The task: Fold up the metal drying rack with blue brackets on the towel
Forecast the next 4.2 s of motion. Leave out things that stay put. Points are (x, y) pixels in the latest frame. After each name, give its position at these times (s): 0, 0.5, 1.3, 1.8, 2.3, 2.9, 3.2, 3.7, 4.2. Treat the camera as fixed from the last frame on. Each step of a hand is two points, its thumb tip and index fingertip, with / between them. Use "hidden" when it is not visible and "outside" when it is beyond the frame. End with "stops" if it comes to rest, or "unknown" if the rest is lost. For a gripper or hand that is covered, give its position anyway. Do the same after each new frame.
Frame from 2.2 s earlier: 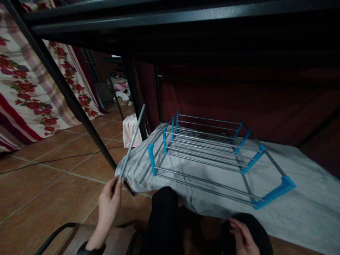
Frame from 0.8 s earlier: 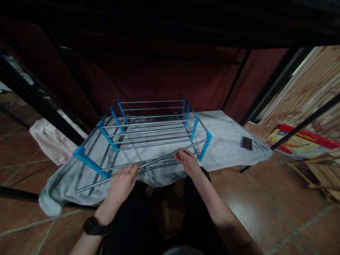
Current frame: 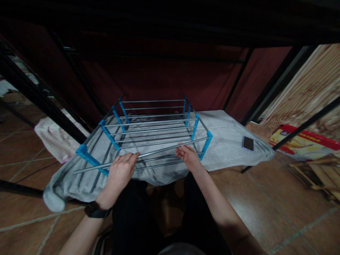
silver metal rod: (144, 154) (155, 150) (152, 151) (153, 149) (149, 148) stops
left hand: (135, 160)/(139, 155) (134, 158)/(141, 151) (123, 162)/(128, 154) (122, 159)/(125, 153) (122, 156)/(126, 149) (121, 155)/(125, 149) (121, 154)/(124, 149) (61, 183)/(67, 175) (82, 174)/(82, 166)
right hand: (181, 145)/(180, 145) (173, 157)/(171, 156) (161, 153)/(161, 151) (160, 152)/(160, 149) (156, 151)/(152, 147) stops

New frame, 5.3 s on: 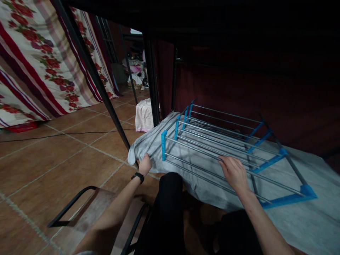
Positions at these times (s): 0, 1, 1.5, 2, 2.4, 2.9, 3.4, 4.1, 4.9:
silver metal rod: (215, 159) (219, 162) (217, 166) (223, 169) stops
silver metal rod: (161, 144) (174, 147) (189, 162) (203, 177) (213, 175) (213, 174) (215, 170) (215, 169) (214, 167)
left hand: (149, 162)/(150, 158) (130, 182)/(128, 180) unknown
right hand: (221, 163)/(218, 158) (218, 169)/(215, 169) (224, 174)/(219, 167) (254, 189)/(248, 187) (258, 186)/(253, 184) (258, 185)/(254, 184) (237, 186)/(233, 184) (184, 148)/(179, 147) (179, 146)/(173, 146)

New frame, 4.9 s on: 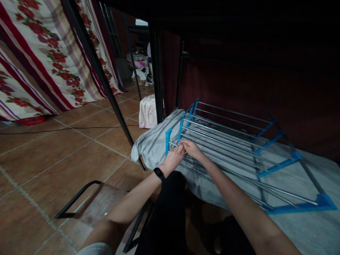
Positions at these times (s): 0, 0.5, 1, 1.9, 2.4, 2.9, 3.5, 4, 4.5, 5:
silver metal rod: (229, 175) (229, 175) (229, 175) (229, 175) (229, 175) (231, 168) (233, 157) (232, 165) (233, 184) (233, 178)
left hand: (181, 152)/(184, 150) (181, 154)/(184, 151) (180, 154)/(183, 150) (218, 192)/(228, 190) (218, 196)/(228, 195) (196, 191)/(205, 189) (177, 169)/(182, 166) (182, 153)/(180, 147) (175, 147)/(174, 144) (184, 143)/(181, 145)
right hand: (183, 144)/(177, 144) (183, 146)/(178, 146) (184, 148)/(179, 147) (278, 230)/(270, 221) (282, 188)/(269, 180) (219, 169)/(220, 172) (223, 154)/(222, 158) (231, 167)/(224, 162) (222, 178)/(218, 172) (223, 172)/(220, 168)

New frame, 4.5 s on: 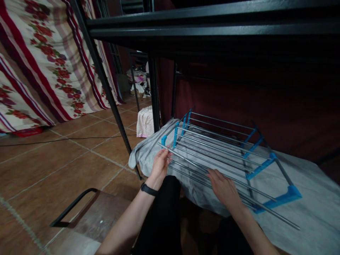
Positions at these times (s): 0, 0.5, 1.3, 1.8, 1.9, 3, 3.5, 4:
metal drying rack with blue brackets: (217, 157) (217, 157) (217, 157) (217, 157) (217, 157) (217, 157) (217, 157) (216, 147)
silver metal rod: (211, 175) (214, 172) (216, 165) (217, 164) (217, 164) (221, 161) stops
left hand: (169, 151)/(168, 149) (177, 147)/(175, 149) stops
right hand: (210, 177)/(206, 172) (211, 173)/(210, 170) (212, 166)/(210, 164) stops

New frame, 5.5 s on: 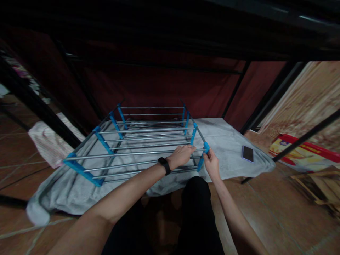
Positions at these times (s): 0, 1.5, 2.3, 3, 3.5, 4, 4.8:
metal drying rack with blue brackets: (149, 143) (159, 144) (155, 147) stops
silver metal rod: (141, 154) (156, 157) (153, 158) (149, 157) (150, 157) (150, 157) (153, 156)
left hand: (189, 154)/(197, 152) (188, 156)/(195, 152) (159, 161)/(166, 147) (129, 163)/(133, 160) (75, 173)/(70, 162) (76, 168)/(77, 162) (76, 170)/(80, 164)
right hand: (204, 154)/(203, 150) (203, 159)/(205, 153) (166, 159)/(163, 158) (141, 162)/(136, 159) (139, 161)/(133, 158) (140, 160)/(133, 158) (143, 161)/(136, 158)

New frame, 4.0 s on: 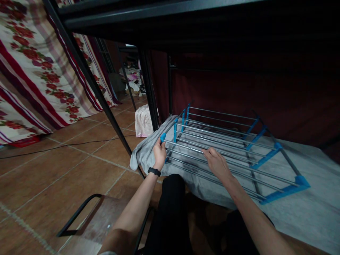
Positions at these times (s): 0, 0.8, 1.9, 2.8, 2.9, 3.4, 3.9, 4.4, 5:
metal drying rack with blue brackets: (219, 149) (221, 149) (217, 143) (213, 142) (213, 143) (213, 142) (213, 142) (210, 142) (210, 142)
left hand: (164, 142)/(164, 138) (165, 144)/(166, 140) (212, 146)/(213, 145) (268, 171)/(271, 171) (272, 173)/(275, 172) (273, 175)/(276, 175) unknown
right hand: (208, 156)/(201, 152) (210, 158)/(203, 152) (241, 179)/(232, 170) (298, 185)/(294, 178) (298, 185)/(293, 179) (298, 185)/(293, 180) (297, 185)/(291, 181) (280, 200)/(278, 189) (274, 198)/(270, 194)

